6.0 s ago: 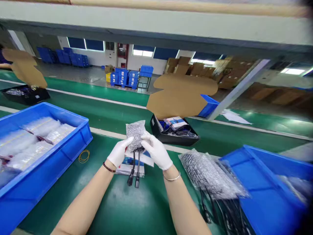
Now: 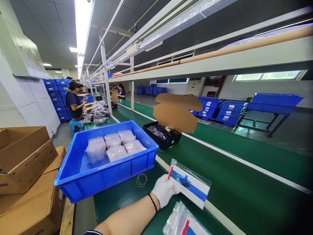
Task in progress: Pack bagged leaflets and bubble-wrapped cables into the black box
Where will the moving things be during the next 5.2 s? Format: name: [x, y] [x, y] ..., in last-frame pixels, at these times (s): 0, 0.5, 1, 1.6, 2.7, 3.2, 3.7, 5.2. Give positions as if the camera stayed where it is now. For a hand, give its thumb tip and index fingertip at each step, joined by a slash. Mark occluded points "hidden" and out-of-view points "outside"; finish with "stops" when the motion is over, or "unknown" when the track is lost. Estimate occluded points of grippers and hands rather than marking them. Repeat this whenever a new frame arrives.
bubble-wrapped cable: hidden hidden outside outside [226, 166] hidden hidden hidden
bagged leaflet: [189, 183] [200, 188] [201, 137] [229, 160] [229, 160] [229, 160] [292, 193] hidden
bagged leaflet: [191, 226] [191, 226] [191, 226] [191, 226] [191, 226] [191, 226] [191, 226] [217, 203]
black box with brown lid: [165, 129] [165, 129] [165, 129] [185, 148] [212, 165] [225, 172] [242, 182] hidden
left hand: [175, 180]/[174, 180] [175, 179]/[174, 178] [183, 131]/[178, 131] [213, 168]/[200, 165] [220, 197]/[209, 172] unknown

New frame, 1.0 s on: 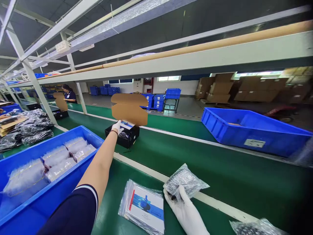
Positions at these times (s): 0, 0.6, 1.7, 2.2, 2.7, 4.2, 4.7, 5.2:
bubble-wrapped cable: [185, 183] [183, 182] [147, 138] hidden hidden hidden hidden hidden
bagged leaflet: [127, 124] [136, 135] [136, 135] [136, 135] [163, 141] outside stops
bubble-wrapped cable: hidden hidden hidden hidden hidden outside [213, 229] [148, 173]
bagged leaflet: [145, 206] [145, 206] [145, 206] [145, 206] [145, 206] [144, 165] [153, 186] [157, 201]
black box with brown lid: [124, 129] [131, 135] [145, 141] [151, 142] [158, 144] outside stops
left hand: [125, 123]/[123, 123] [145, 142]/[140, 144] [151, 159]/[145, 146] unknown
right hand: [175, 201]/[172, 186] [177, 191]/[173, 183] [146, 144]/[149, 141] unknown

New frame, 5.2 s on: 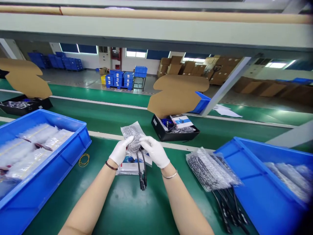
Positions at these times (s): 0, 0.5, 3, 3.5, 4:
bubble-wrapped cable: [134, 138] [137, 137] [154, 134] [151, 137] [152, 137]
bagged leaflet: [141, 155] [142, 157] hidden hidden [126, 135]
left hand: [134, 136]/[137, 136] [140, 143]/[142, 141] unknown
right hand: [142, 142]/[140, 142] [141, 142]/[148, 146] [152, 141]/[148, 130] [148, 138]/[144, 138] [150, 138]/[148, 138]

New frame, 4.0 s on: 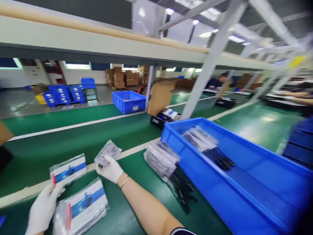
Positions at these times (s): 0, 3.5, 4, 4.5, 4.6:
bubble-wrapped cable: [108, 154] [100, 152] [51, 149] [57, 151] hidden
bagged leaflet: [68, 171] [14, 160] stops
black box with brown lid: [4, 150] hidden [67, 143] [80, 142] [81, 138]
right hand: [106, 155]/[104, 156] [93, 161]/[92, 162] [45, 153]/[51, 149] [58, 159]/[63, 153] [78, 171]/[87, 161]

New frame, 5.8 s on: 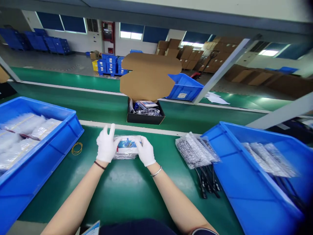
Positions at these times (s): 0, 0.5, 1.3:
bubble-wrapped cable: hidden [188, 147] [130, 128]
bagged leaflet: [127, 144] [134, 126] [128, 142]
left hand: [119, 139]/[114, 128] [131, 126]/[132, 123] [128, 127]/[133, 129]
right hand: [136, 140]/[135, 137] [186, 145]/[195, 142] [134, 146]/[138, 121]

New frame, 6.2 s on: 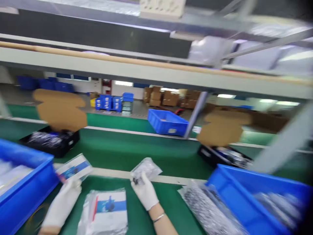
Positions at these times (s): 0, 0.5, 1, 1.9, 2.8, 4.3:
bubble-wrapped cable: [146, 170] [147, 168] [145, 166] [145, 167] [111, 135] [113, 147]
bagged leaflet: [74, 170] [91, 153] [81, 134] [94, 139] stops
black box with brown lid: [53, 134] [53, 134] [53, 134] hidden [76, 144] [121, 146]
left hand: [74, 180]/[72, 177] [81, 151]/[82, 147] [83, 135]/[80, 136] unknown
right hand: [142, 170]/[139, 171] [141, 168]/[137, 167] [140, 168]/[138, 166] [140, 168]/[136, 167] [109, 142]/[108, 142] [109, 148]/[110, 153]

